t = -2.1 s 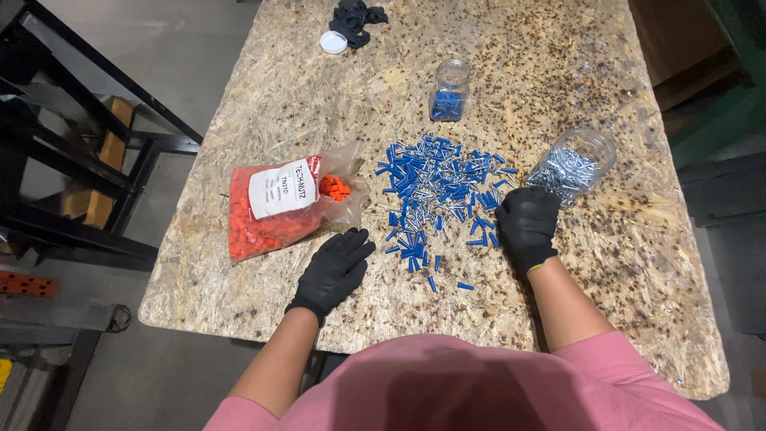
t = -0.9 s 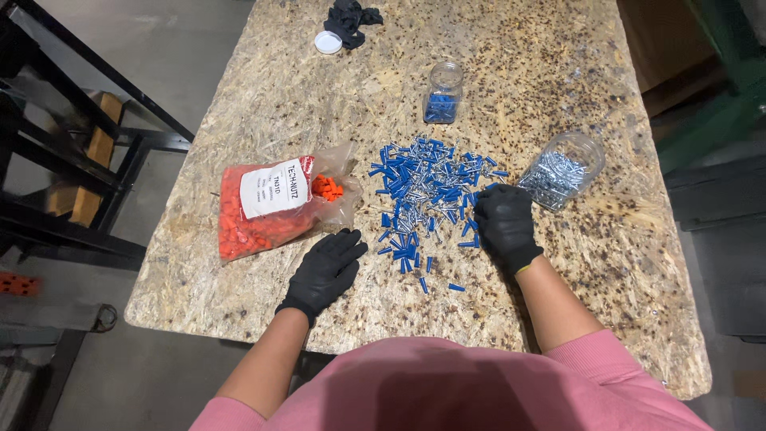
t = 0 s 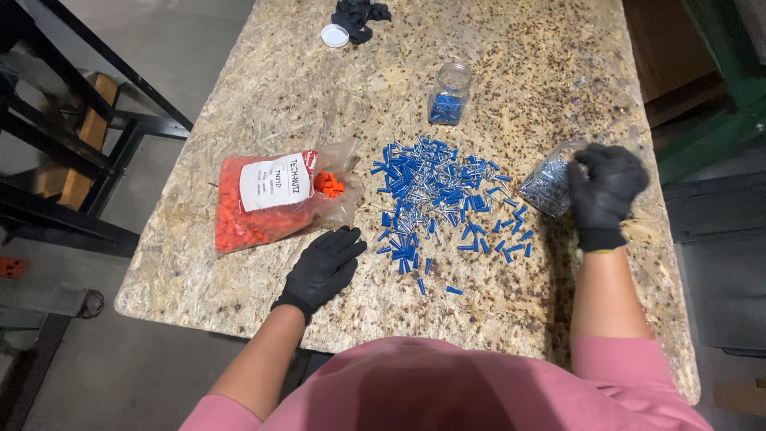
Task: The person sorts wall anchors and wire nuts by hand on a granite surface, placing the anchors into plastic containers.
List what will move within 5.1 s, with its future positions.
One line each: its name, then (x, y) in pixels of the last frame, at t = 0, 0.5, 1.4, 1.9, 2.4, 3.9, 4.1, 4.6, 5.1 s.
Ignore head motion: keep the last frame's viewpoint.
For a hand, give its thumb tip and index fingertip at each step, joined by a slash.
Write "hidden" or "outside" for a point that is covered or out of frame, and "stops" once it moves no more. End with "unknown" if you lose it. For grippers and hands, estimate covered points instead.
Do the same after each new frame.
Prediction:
right hand: (565, 166)/(570, 158) (432, 239)/(445, 243) (495, 193)/(499, 197) (488, 201)/(500, 202) (587, 157)/(589, 171) (555, 168)/(562, 180) (579, 167)/(577, 174) (492, 193)/(504, 188) (586, 154)/(589, 152)

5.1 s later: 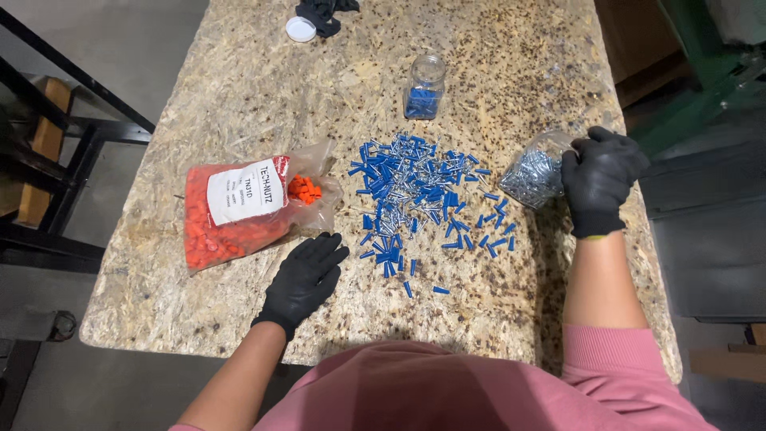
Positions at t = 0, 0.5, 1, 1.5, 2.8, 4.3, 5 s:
small silver screw: hidden hidden hidden hidden hidden (451, 157) (547, 137)
right hand: (563, 148)/(566, 145) (496, 170)/(498, 171) (547, 143)/(556, 143) (479, 179)/(488, 172) (462, 167)/(471, 167) (457, 173)/(454, 166) (552, 141)/(551, 131)

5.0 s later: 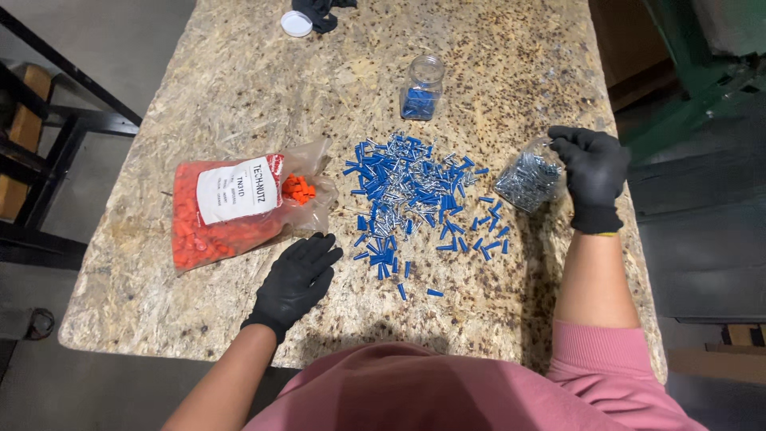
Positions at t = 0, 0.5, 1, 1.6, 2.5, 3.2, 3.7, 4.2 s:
right hand: (550, 146)/(548, 135) (517, 151)/(519, 137) (406, 191)/(404, 185) (531, 150)/(527, 139) (443, 208)/(451, 206) (550, 169)/(548, 172) (381, 231)/(387, 227) (415, 222)/(407, 212)

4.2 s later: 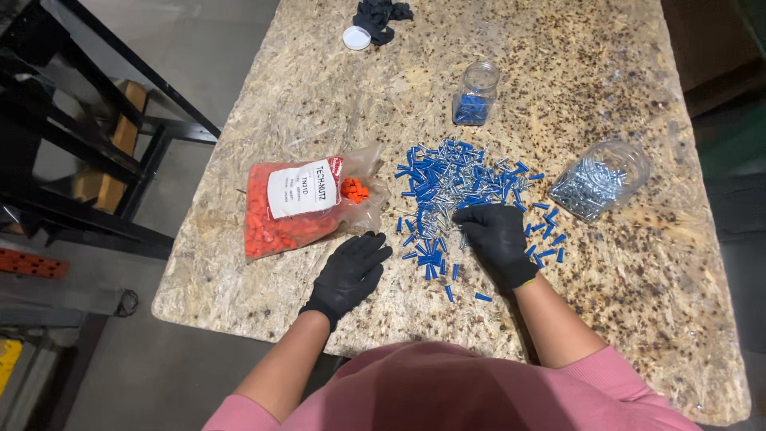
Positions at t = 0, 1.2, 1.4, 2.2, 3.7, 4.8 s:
bunch of silver screws: hidden (468, 232) (468, 232) (464, 232) (489, 225) (456, 236)
right hand: (464, 223)/(456, 213) (465, 231)/(468, 226) (468, 238)/(481, 234) (505, 205)/(494, 206) (485, 236)/(493, 240) (451, 250)/(459, 246)

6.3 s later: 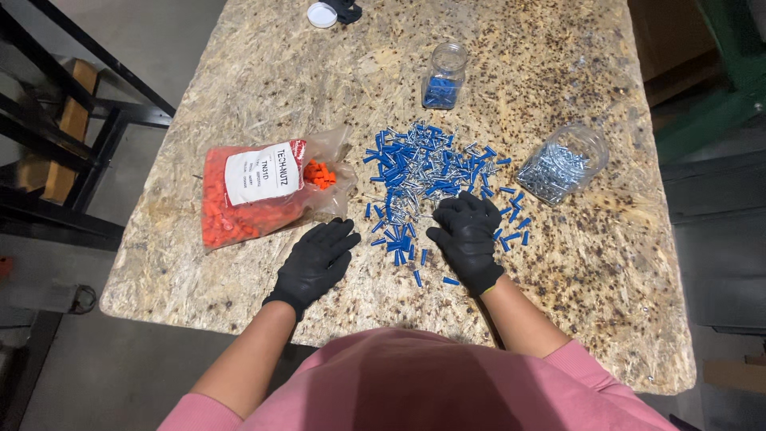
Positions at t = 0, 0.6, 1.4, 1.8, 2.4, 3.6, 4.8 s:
bunch of silver screws: (434, 223) (425, 217) (425, 212) (426, 210) hidden hidden hidden
right hand: (424, 232)/(436, 218) (430, 220)/(428, 215) (417, 221)/(430, 226) (423, 218)/(431, 225) (496, 163)/(500, 163) (584, 140)/(588, 143) (583, 145)/(586, 143)

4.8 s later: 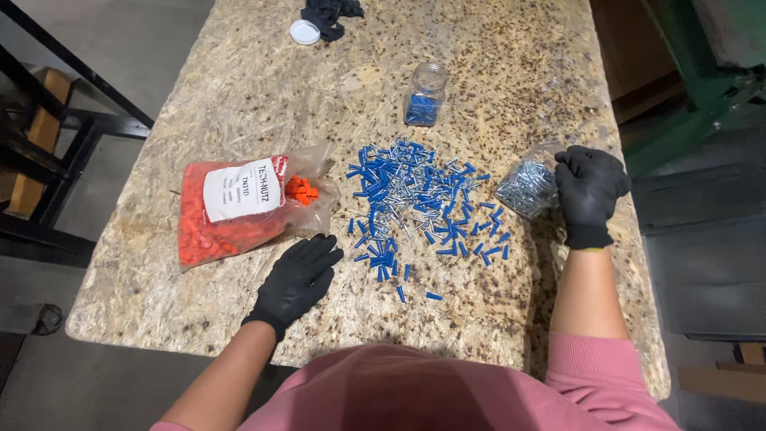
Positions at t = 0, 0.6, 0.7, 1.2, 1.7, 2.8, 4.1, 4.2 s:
right hand: (558, 165)/(561, 163) (417, 228)/(423, 226) (418, 227)/(424, 225) (449, 197)/(435, 202) (452, 202)/(455, 201) (435, 212)/(440, 221) (540, 171)/(546, 166) (509, 175)/(513, 165)

